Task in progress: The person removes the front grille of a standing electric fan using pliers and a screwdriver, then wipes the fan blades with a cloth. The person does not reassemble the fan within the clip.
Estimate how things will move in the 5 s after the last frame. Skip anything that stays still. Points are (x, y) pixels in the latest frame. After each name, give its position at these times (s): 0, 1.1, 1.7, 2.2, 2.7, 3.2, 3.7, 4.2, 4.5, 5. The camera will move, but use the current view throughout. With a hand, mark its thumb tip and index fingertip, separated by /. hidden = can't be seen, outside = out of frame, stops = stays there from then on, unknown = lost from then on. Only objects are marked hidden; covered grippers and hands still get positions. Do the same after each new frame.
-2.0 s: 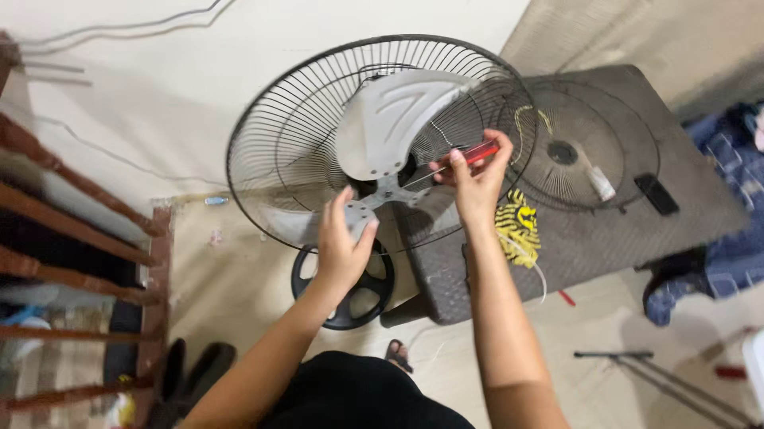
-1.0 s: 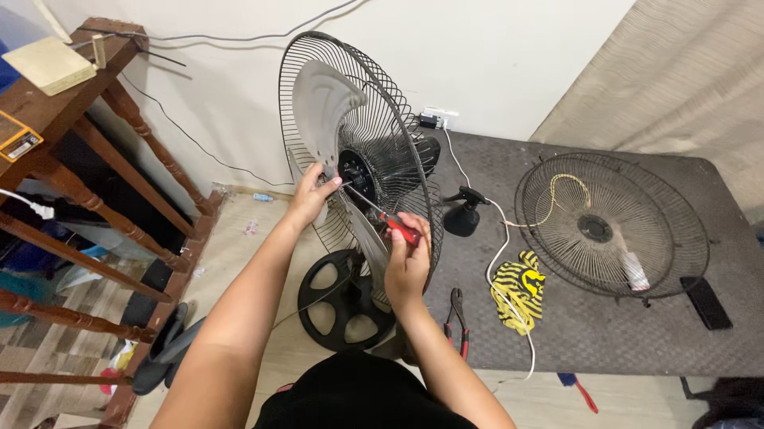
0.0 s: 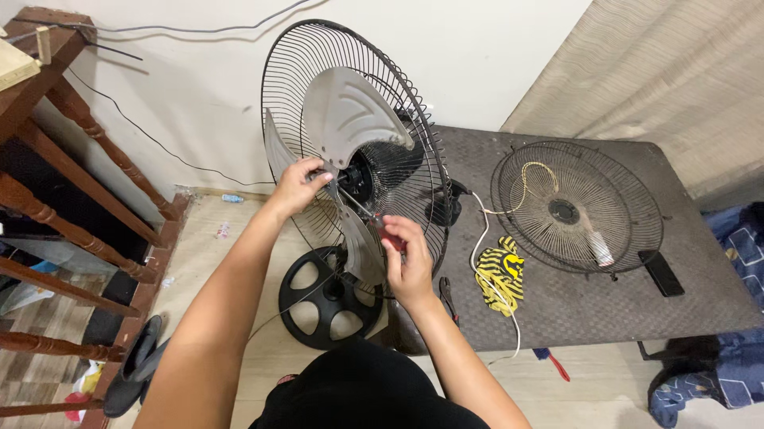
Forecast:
red-handled screwdriver: (382, 226) (373, 216) (366, 215) (374, 217) (370, 216) stops
right hand: (387, 239)/(391, 227) (381, 236)/(381, 211) (380, 240)/(368, 218) (379, 227)/(376, 218) (376, 235)/(371, 217) (375, 233)/(374, 214) (379, 250)/(369, 218) (372, 223)/(362, 216) (366, 236)/(369, 216) (374, 229)/(361, 220)

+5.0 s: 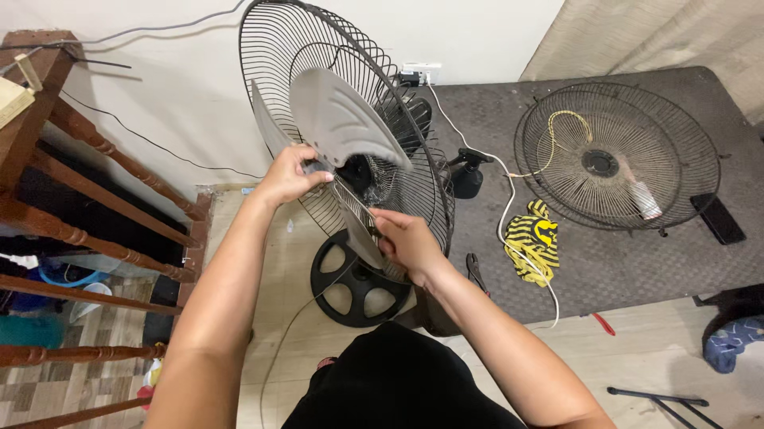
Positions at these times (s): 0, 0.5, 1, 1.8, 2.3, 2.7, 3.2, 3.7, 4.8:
black standing fan with gray blades: (350, 167) (347, 164) (347, 160) (349, 167) (338, 155) (339, 152) (360, 163) (364, 169) (377, 150)
red-handled screwdriver: (368, 211) (360, 208) (367, 213) (535, 248) (492, 247) (498, 252) stops
left hand: (329, 179)/(329, 164) (329, 175)/(327, 162) (329, 175)/(328, 165) (317, 184)/(328, 191) (309, 215)/(320, 220) (261, 187)/(260, 183) (256, 105)/(237, 86) (228, 192)/(226, 163) (406, 305)/(366, 257)
right hand: (379, 220)/(363, 211) (383, 235)/(369, 210) (382, 215)/(362, 210) (511, 267)/(526, 246) (479, 264)/(501, 240) (426, 282)/(442, 240) (447, 264)/(470, 236) (478, 190)/(492, 173) (407, 165)/(405, 167)

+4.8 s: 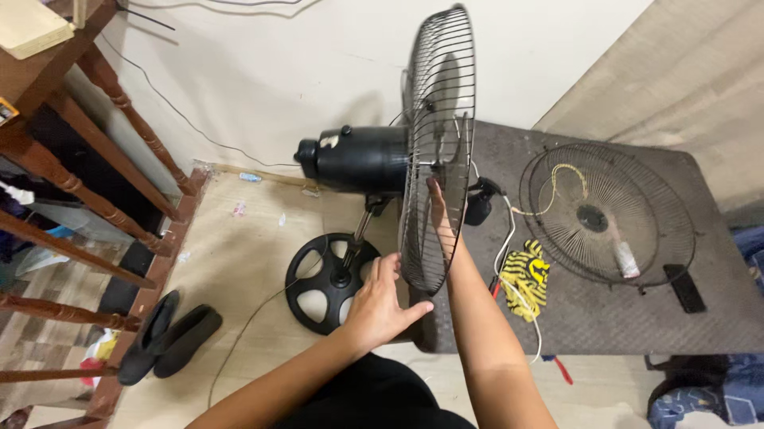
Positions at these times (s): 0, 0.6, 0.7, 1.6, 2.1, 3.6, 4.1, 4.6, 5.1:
black standing fan with gray blades: (408, 161) (409, 163) (411, 160) (413, 143) (408, 152) (428, 143) (429, 157) (381, 156) (384, 144)
left hand: (429, 307)/(396, 254) (418, 267)/(396, 219) (393, 233)/(367, 190) (370, 195)/(340, 127) (332, 209)/(319, 145) (325, 171)/(320, 150) (333, 165)/(339, 166) (327, 181)/(332, 188) (331, 198)/(336, 191)
right hand: (432, 181)/(428, 184) (434, 174)/(421, 172) (429, 183)/(428, 171) (469, 218)/(468, 212) (405, 271)/(400, 266) (379, 185)/(387, 179) (378, 190)/(386, 188) (332, 200)/(347, 182) (371, 202)/(367, 192)

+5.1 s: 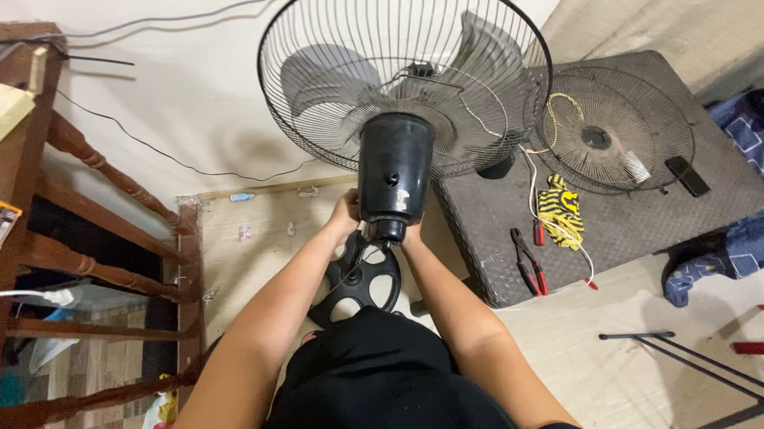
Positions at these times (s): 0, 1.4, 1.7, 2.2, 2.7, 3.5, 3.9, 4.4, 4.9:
black standing fan with gray blades: (396, 133) (401, 126) (405, 127) (400, 118) (367, 131) (404, 167) (408, 175) (432, 167) (432, 167)
yellow and black striped cloth: (559, 213) (559, 213) (559, 213) (559, 213) (559, 213) (559, 213) (559, 213) (531, 210) (568, 174)
left hand: (370, 205)/(370, 196) (341, 188)/(343, 116) (321, 157)/(344, 108) (325, 172)/(309, 147) (383, 168)/(376, 154) (343, 192)/(344, 190) (330, 260)/(329, 261) (387, 297)/(381, 292) (368, 277)/(345, 271)
right hand: (408, 195)/(401, 188) (366, 224)/(360, 212) (391, 283)/(385, 281) (422, 267)/(415, 264) (387, 268)/(379, 258) (359, 307)/(340, 278) (463, 260)/(452, 256) (529, 226)/(534, 205) (571, 182)/(578, 176)

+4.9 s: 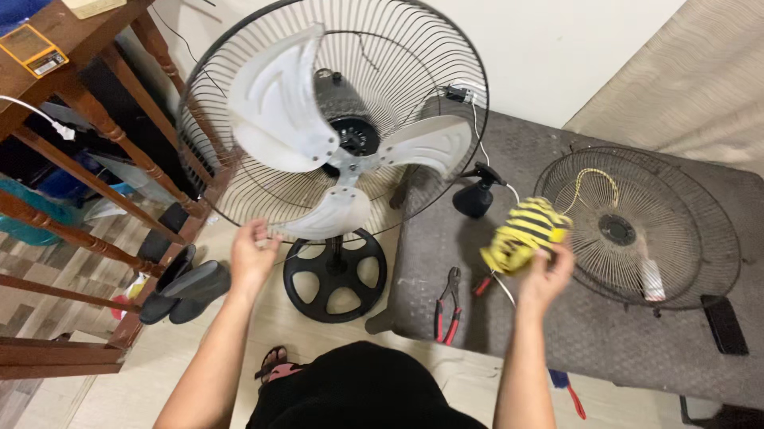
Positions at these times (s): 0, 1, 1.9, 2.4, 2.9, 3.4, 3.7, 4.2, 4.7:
black standing fan with gray blades: (349, 149) (361, 153) (354, 156) (355, 156) (355, 157) (378, 162) (388, 153) (385, 160) (363, 168)
yellow and black striped cloth: (525, 236) (334, 254) (313, 200) (283, 244) (280, 251) (279, 231) (302, 210) (230, 202) (249, 209)
left hand: (280, 237)/(263, 221) (294, 244)/(301, 240) (293, 248)/(292, 229) (288, 248)/(283, 227) (286, 247)/(283, 224) (295, 232)/(304, 215) (297, 216)/(305, 196) (282, 189)/(287, 166) (287, 146)/(301, 138)
right hand: (535, 251)/(544, 248) (365, 265)/(379, 248) (336, 231)/(335, 198) (326, 245)/(329, 218) (317, 263)/(317, 239) (302, 249)/(302, 222) (316, 234)/(336, 205) (291, 215)/(284, 179) (304, 199)/(298, 183)

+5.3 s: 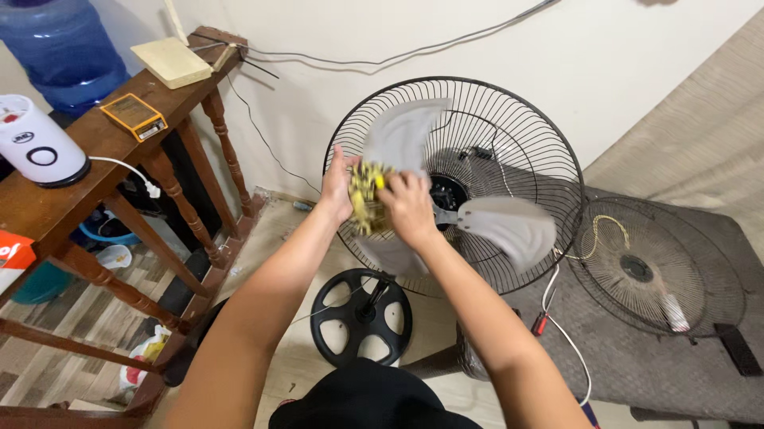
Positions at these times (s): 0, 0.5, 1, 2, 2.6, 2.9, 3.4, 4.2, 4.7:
black standing fan with gray blades: (439, 203) (432, 209) (432, 218) (423, 221) (426, 222) (428, 222) (422, 213) (392, 195) (393, 212)
yellow and black striped cloth: (369, 197) (398, 169) (415, 165) (465, 175) (422, 201) (496, 167) (445, 203) (502, 322) (503, 336)
left hand: (341, 153)/(363, 161) (366, 152)/(377, 145) (371, 139)/(392, 142) (388, 158)/(389, 150) (389, 159)/(391, 149) (382, 168)/(383, 157) (363, 171)/(360, 160) (330, 190)/(327, 189) (331, 204)/(321, 194)
right hand: (385, 200)/(380, 191) (408, 165)/(404, 144) (429, 152)/(428, 130) (474, 160)/(473, 153) (441, 193)/(439, 180) (526, 149)/(517, 140) (466, 199)/(474, 183) (513, 296)/(539, 291) (493, 233)/(504, 231)

